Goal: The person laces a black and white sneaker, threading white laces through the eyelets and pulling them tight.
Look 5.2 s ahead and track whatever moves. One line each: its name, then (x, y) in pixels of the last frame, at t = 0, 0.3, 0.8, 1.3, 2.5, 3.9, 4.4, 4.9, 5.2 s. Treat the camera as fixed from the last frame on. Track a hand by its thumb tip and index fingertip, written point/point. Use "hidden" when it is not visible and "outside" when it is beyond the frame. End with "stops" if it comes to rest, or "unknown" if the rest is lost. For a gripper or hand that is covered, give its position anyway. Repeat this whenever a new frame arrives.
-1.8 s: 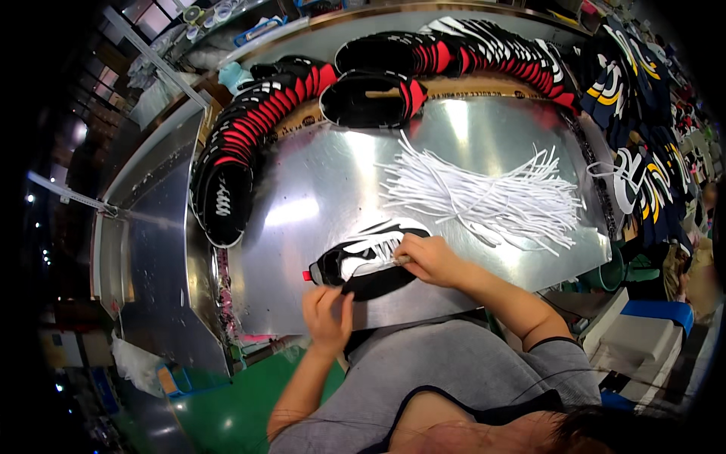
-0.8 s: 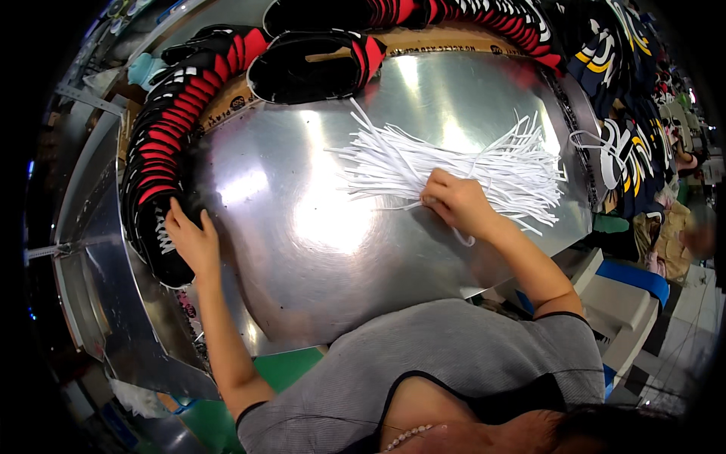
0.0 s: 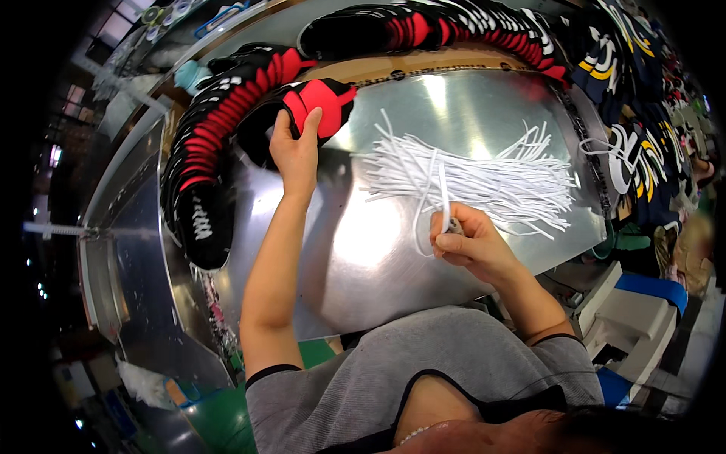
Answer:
black and white sneaker upper with red heel: (293, 119) (262, 161) (320, 260) (312, 272) (315, 268) (300, 241) (323, 244) (324, 252) (330, 247)
black and white sneaker upper with red heel: (312, 116) (297, 142) (283, 144) stops
white shoelace: (442, 204) (401, 256) (375, 293) (365, 291) (366, 300) (354, 279) (388, 264) (334, 219) (341, 229)
small lacing awl: (454, 226) (404, 286) (371, 263) (344, 233) (362, 259) (363, 256) (429, 276) (346, 216) (368, 239)
left hand: (319, 109)/(312, 115) (277, 126)/(274, 132) (271, 295)/(272, 281) (305, 239)/(329, 251) (333, 265)/(333, 257) (326, 267)/(320, 258) (338, 264)/(330, 253) (346, 247)/(336, 248) (345, 247)/(337, 254)
right hand: (438, 240)/(432, 234) (389, 297)/(383, 289) (361, 276)/(360, 272) (331, 240)/(329, 238) (357, 266)/(355, 257) (346, 273)/(350, 273) (410, 290)/(412, 282) (329, 226)/(333, 223) (362, 240)/(364, 233)

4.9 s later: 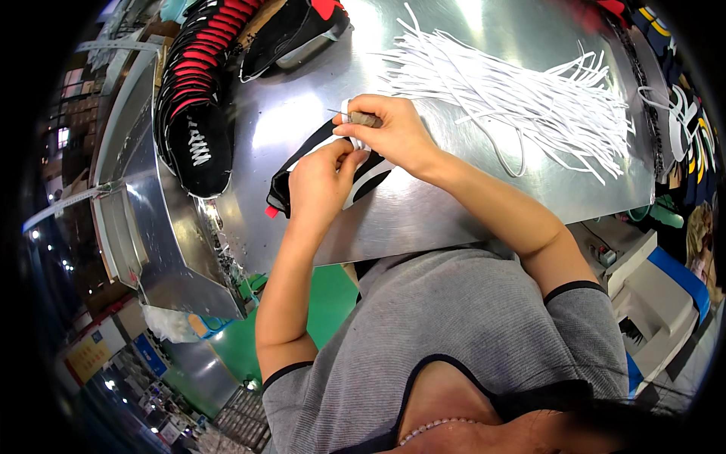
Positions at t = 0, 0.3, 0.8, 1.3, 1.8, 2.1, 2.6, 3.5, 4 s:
black and white sneaker upper with red heel: (335, 162) (341, 157) (340, 158) (339, 158) (342, 157) (337, 161) (331, 151) (331, 159) (373, 148)
white shoelace: (347, 123) (357, 135) (356, 138) (357, 140) (366, 146) (369, 136) (387, 186) (373, 193) (299, 177)
small lacing awl: (362, 118) (389, 148) (379, 163) (381, 162) (380, 164) (393, 147) (416, 116) (420, 131) (456, 120)
left hand: (362, 156)/(351, 158) (362, 157)/(352, 165) (358, 152)/(346, 165) (356, 153)/(346, 163) (359, 174)/(358, 160) (364, 175)/(368, 160) (346, 170)/(346, 160) (300, 182)/(301, 178) (231, 196)/(231, 195)
right hand: (339, 130)/(345, 127) (382, 148)/(385, 141) (386, 164)/(390, 161) (386, 166)/(390, 162) (390, 169)/(391, 162) (378, 174)/(379, 163) (395, 137)/(400, 105) (393, 148)/(406, 131) (429, 132)/(439, 117)

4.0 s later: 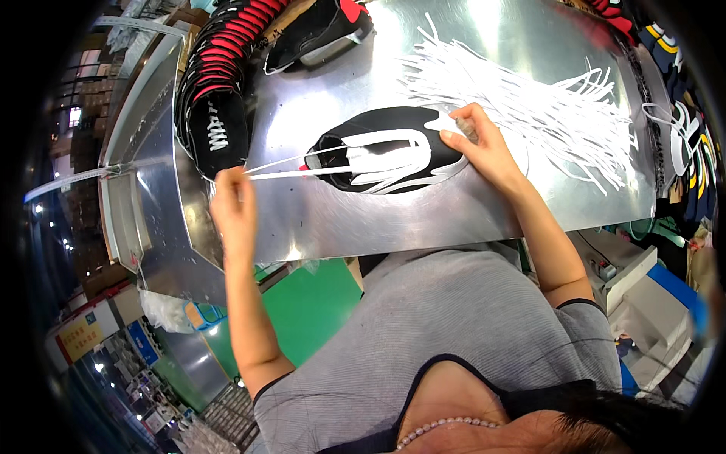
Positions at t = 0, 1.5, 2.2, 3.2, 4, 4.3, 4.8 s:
black and white sneaker upper with red heel: (386, 148) (383, 148) (364, 160) (373, 164) (380, 150) (386, 158) (379, 149)
white shoelace: (312, 171) (407, 155) (399, 175) (408, 177) (417, 151) (409, 150) (404, 153)
small lacing awl: (465, 126) (473, 110) (406, 140) hidden (413, 109) stops
left hand: (245, 184)/(244, 182) (374, 151)/(371, 150) (379, 145)/(389, 161) (387, 164)/(389, 175) (397, 149)/(395, 146) (362, 169)/(367, 172) (396, 181)/(390, 177)
right hand: (439, 135)/(450, 123) (446, 115)/(434, 115) (393, 152)/(398, 132) (410, 152)/(414, 151) (420, 109)/(410, 103) (401, 110)/(400, 106) (420, 116)/(410, 112)

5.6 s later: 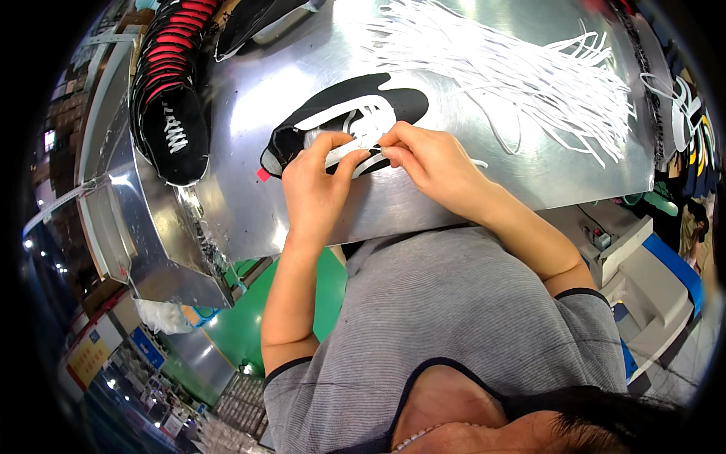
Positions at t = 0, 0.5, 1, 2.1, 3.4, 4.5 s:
black and white sneaker upper with red heel: (343, 123) (347, 121) (350, 138) (355, 149) (339, 139) (355, 138)
white shoelace: (370, 125) (365, 119) (380, 165) (393, 162) (365, 156) (382, 148)
small lacing awl: (380, 149) (378, 146) (376, 143) (382, 124) hidden hidden
left hand: (366, 152)/(347, 144) (372, 156)/(363, 146) (375, 172)/(368, 173) (365, 147)/(340, 136) (348, 157)/(337, 134) (343, 144)/(331, 121)
right hand: (388, 152)/(390, 148) (381, 149)/(382, 145) (379, 153)/(370, 141) (391, 129)/(392, 121) (369, 145)/(369, 132) (393, 121)/(396, 112)

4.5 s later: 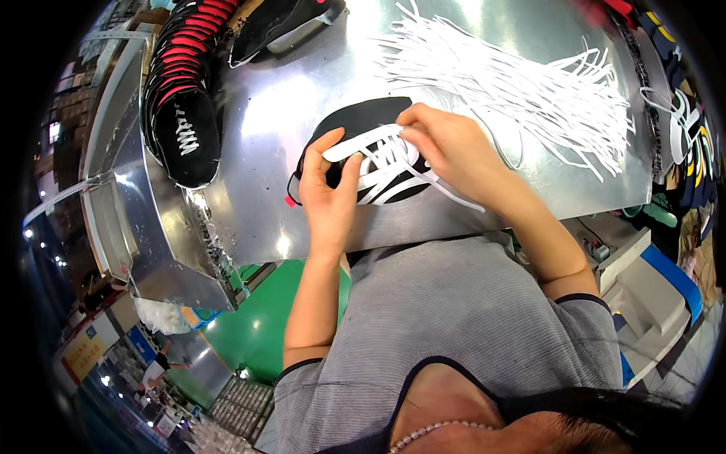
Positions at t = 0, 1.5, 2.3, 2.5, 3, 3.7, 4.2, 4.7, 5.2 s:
black and white sneaker upper with red heel: (365, 151) (348, 115) (362, 102) (357, 106) (373, 135) (381, 133) (384, 140) (373, 147) (392, 156)
white shoelace: (391, 161) (389, 113) (407, 139) (408, 144) (414, 133) (409, 125) (411, 137) (395, 162) (427, 164)
small lacing awl: hidden (430, 126) (431, 153) (441, 174) (443, 121) (439, 165) hidden hidden hidden
left hand: (353, 156)/(343, 134) (382, 152)/(377, 136) (382, 155)/(387, 134) (374, 154)/(376, 131) (402, 165)/(394, 145) (409, 158)/(392, 151) (411, 168)/(401, 162) (394, 181)/(392, 182) (404, 188)/(395, 185)
right hand: (403, 136)/(405, 128) (409, 135)/(408, 122) (423, 160)/(397, 166) (423, 189)/(409, 192) (419, 124)/(414, 115) (436, 167)/(442, 163) (415, 160)/(423, 150) (415, 164)/(404, 153) (520, 22)/outside

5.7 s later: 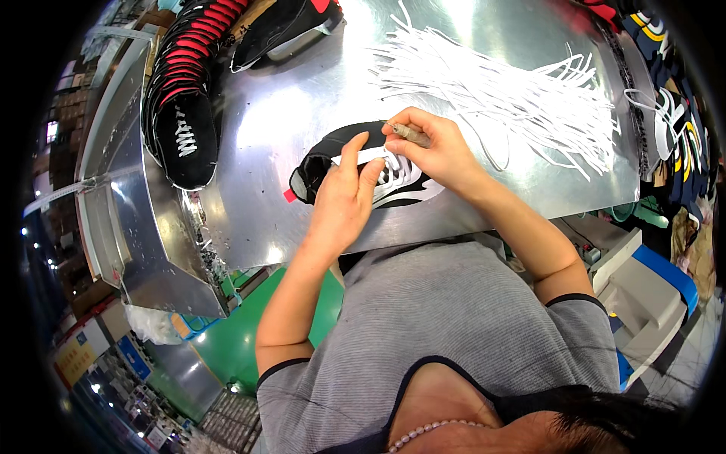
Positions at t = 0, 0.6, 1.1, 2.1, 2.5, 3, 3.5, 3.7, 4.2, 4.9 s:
black and white sneaker upper with red heel: (363, 165) (368, 165) (359, 155) (370, 167) (365, 158) (367, 145) (362, 150) (361, 150) (359, 146) (367, 172)
white shoelace: (391, 168) (399, 178) (383, 193) (389, 173) (384, 171) (385, 150) (380, 152) (380, 150) (379, 147) (388, 168)
small lacing awl: (408, 134) (412, 160) (411, 153) (409, 138) (401, 162) (400, 187) (406, 195) (409, 179) (398, 176) (399, 131)
left hand: (382, 164)/(363, 137) (388, 167)/(372, 144) (366, 162)/(373, 142) (374, 179)/(363, 142) (374, 157)/(368, 133) (370, 178)/(362, 148) (371, 188)/(360, 164) (372, 182)/(363, 165) (374, 181)/(364, 167) (377, 203)/(372, 190)
right hand: (389, 145)/(386, 135) (412, 164)/(417, 159) (378, 163)/(380, 151) (399, 149)/(394, 136) (398, 170)/(390, 163) (398, 189)/(382, 177) (402, 201)/(376, 177) (400, 193)/(396, 173) (394, 184)/(405, 176) (397, 138)/(399, 123)

